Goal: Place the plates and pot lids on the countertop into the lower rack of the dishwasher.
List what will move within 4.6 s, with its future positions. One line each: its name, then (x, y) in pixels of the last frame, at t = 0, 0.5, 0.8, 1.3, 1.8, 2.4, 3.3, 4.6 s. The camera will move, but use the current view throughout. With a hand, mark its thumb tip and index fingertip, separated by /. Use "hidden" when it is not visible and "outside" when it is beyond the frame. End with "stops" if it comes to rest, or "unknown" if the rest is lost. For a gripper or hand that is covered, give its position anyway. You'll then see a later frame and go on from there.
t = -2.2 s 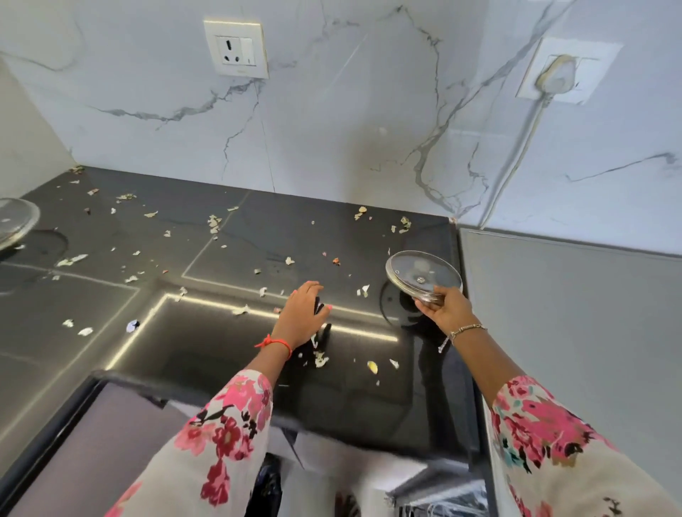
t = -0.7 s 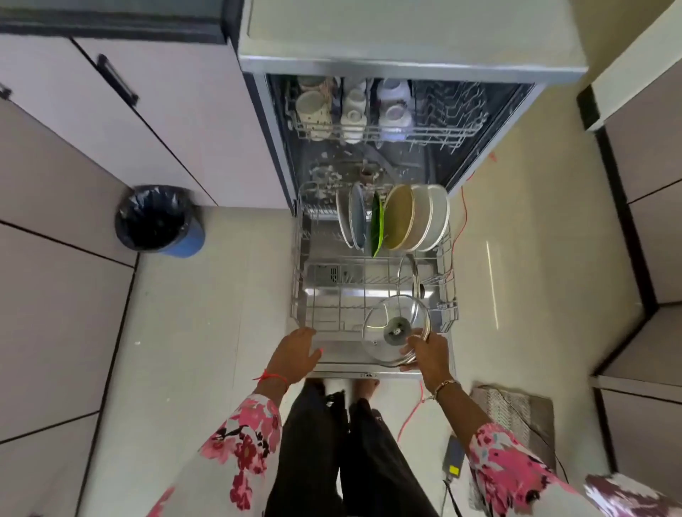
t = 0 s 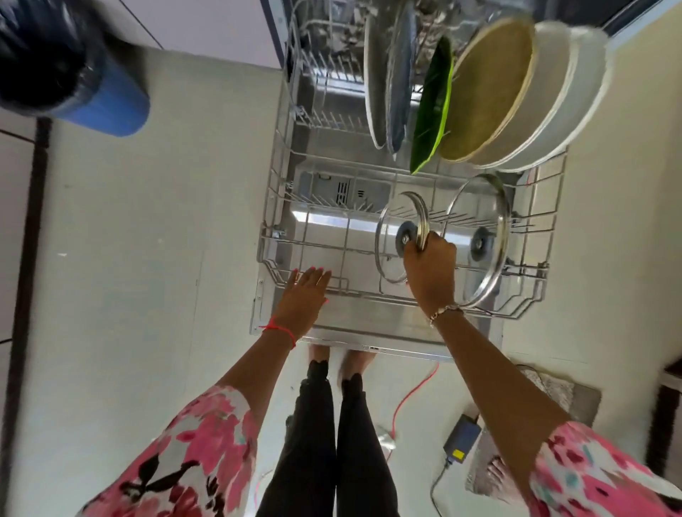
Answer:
small glass pot lid: (402, 237) (380, 230) (378, 228) hidden hidden hidden hidden hidden
left hand: (323, 290)/(328, 261) (312, 307)/(323, 280) (318, 290)/(325, 262) (114, 281)/(127, 219) outside unknown
right hand: (411, 230)/(410, 251) (382, 221)/(387, 230) (376, 223)/(390, 227) (275, 225)/(296, 220) outside unknown

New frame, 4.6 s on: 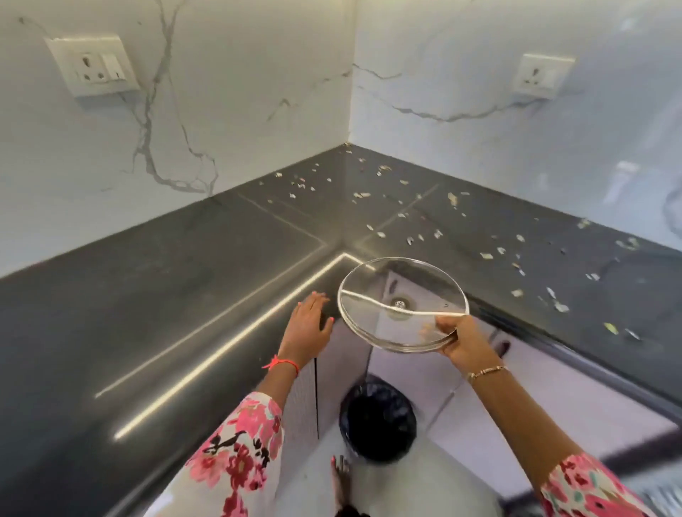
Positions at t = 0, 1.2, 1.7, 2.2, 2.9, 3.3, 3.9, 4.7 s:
large glass pot lid: (403, 305) outside outside outside outside outside outside outside
left hand: (330, 320)/(325, 302) outside outside outside outside outside outside outside
right hand: (436, 327)/(434, 317) outside outside outside outside outside outside outside

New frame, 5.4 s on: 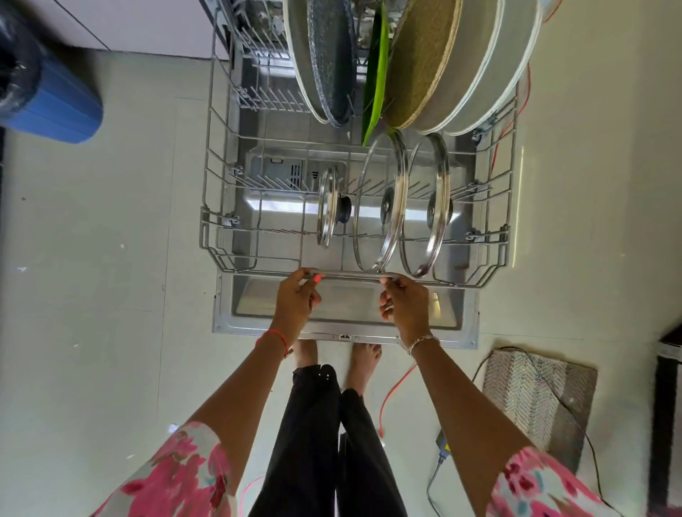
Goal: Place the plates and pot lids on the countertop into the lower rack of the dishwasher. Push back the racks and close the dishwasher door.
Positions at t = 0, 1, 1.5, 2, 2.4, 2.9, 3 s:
lower dishwasher wire rack: (360, 147) outside outside outside outside hidden hidden
left hand: (315, 277)/(322, 275) (327, 81)/(333, 78) (331, 2)/(339, 7) outside (337, 151)/(329, 152) (323, 342)/(329, 351) (317, 341)/(324, 347)
right hand: (383, 282)/(379, 283) (398, 85)/(392, 85) (404, 2)/(401, 9) outside/(404, 4) (388, 147)/(398, 133) (360, 350)/(352, 358) (365, 355)/(360, 357)

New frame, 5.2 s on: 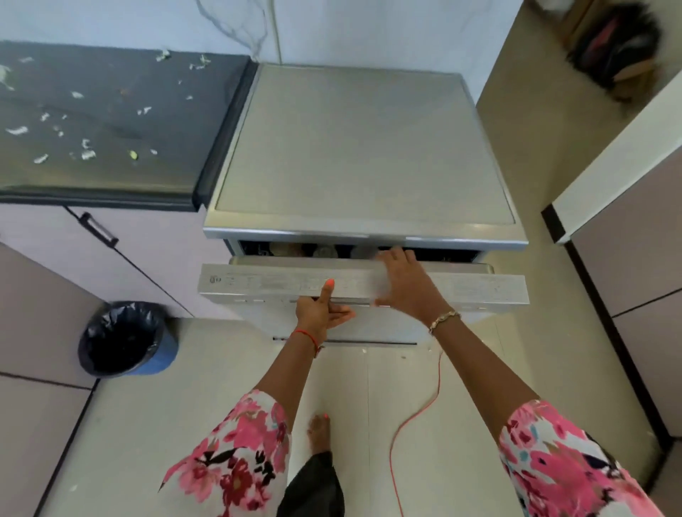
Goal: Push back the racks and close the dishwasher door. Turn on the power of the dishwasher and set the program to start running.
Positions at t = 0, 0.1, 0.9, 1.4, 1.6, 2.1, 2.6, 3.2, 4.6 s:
steel dishwasher door: (363, 293) (365, 292) (367, 297) (351, 276) stops
left hand: (335, 281)/(337, 294) (336, 272)/(339, 287) (332, 261)/(333, 209) (343, 223)/(334, 201) (312, 177)/(305, 166) (276, 103)/(275, 96) (282, 77)/(278, 70) (283, 76)/(277, 63) (250, 244)/(246, 225)
right hand: (370, 303)/(378, 260) (367, 306)/(367, 233) (366, 251)/(366, 217) (352, 202)/(366, 213) (333, 151)/(346, 162) (298, 25)/(311, 34) outside outside (304, 238)/(313, 245)

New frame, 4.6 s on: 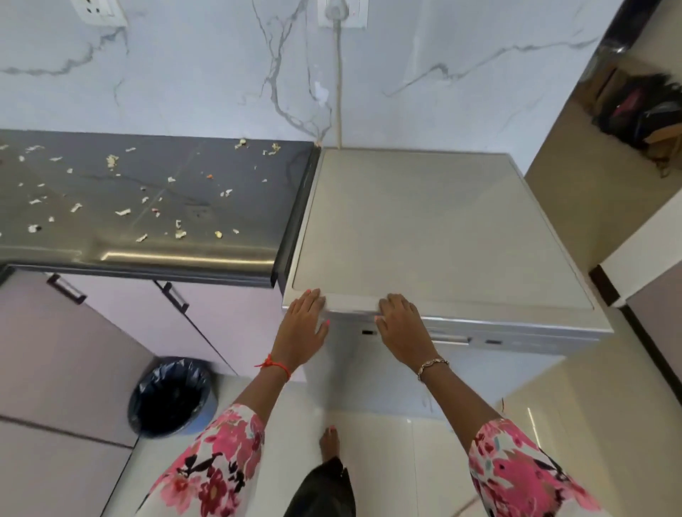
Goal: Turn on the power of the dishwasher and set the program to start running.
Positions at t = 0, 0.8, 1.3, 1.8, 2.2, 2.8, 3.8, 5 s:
left hand: (327, 319)/(321, 298) (305, 343)/(301, 320) (308, 331)/(300, 313) (306, 330)/(299, 319) stops
right hand: (380, 316)/(385, 320) (325, 360)/(325, 336) (321, 344)/(323, 327) (327, 328)/(323, 318) (323, 339)/(322, 320) (338, 346)/(332, 339) stops

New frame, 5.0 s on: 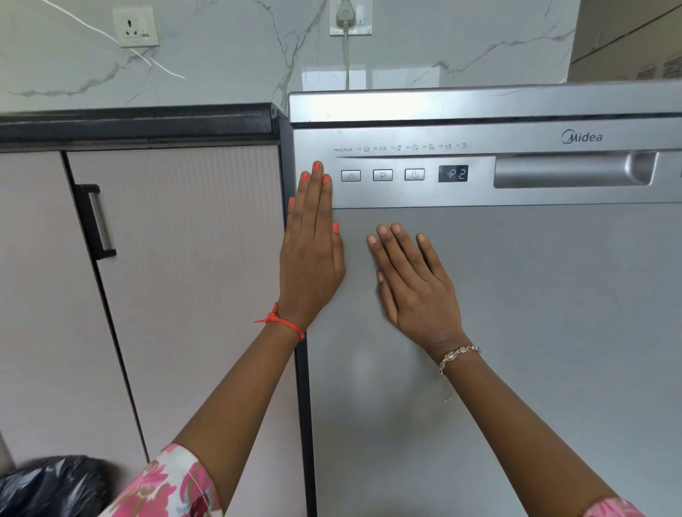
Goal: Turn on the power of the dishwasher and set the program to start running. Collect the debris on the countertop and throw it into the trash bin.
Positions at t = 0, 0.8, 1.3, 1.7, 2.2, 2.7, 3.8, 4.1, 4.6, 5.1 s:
clump of garlic peels: hidden hidden (276, 143) (276, 143) (276, 143) (276, 143) (276, 143) (272, 151) (201, 155) (201, 155)
clump of garlic peels: hidden hidden (241, 145) (241, 145) (241, 145) (241, 145) (241, 145) (241, 145) (239, 148) (191, 147)
left hand: (328, 220)/(317, 176) (324, 187)/(327, 146) outside outside (71, 112)/(77, 119) (70, 132)/(73, 137) (147, 142)/(150, 144) stops
right hand: (386, 266)/(378, 229) (384, 207)/(381, 220) outside outside (192, 104)/(234, 117) (157, 113)/(175, 127) (226, 117)/(243, 127) (255, 142)/(276, 147) (222, 135)/(239, 143) (203, 124)/(222, 138)

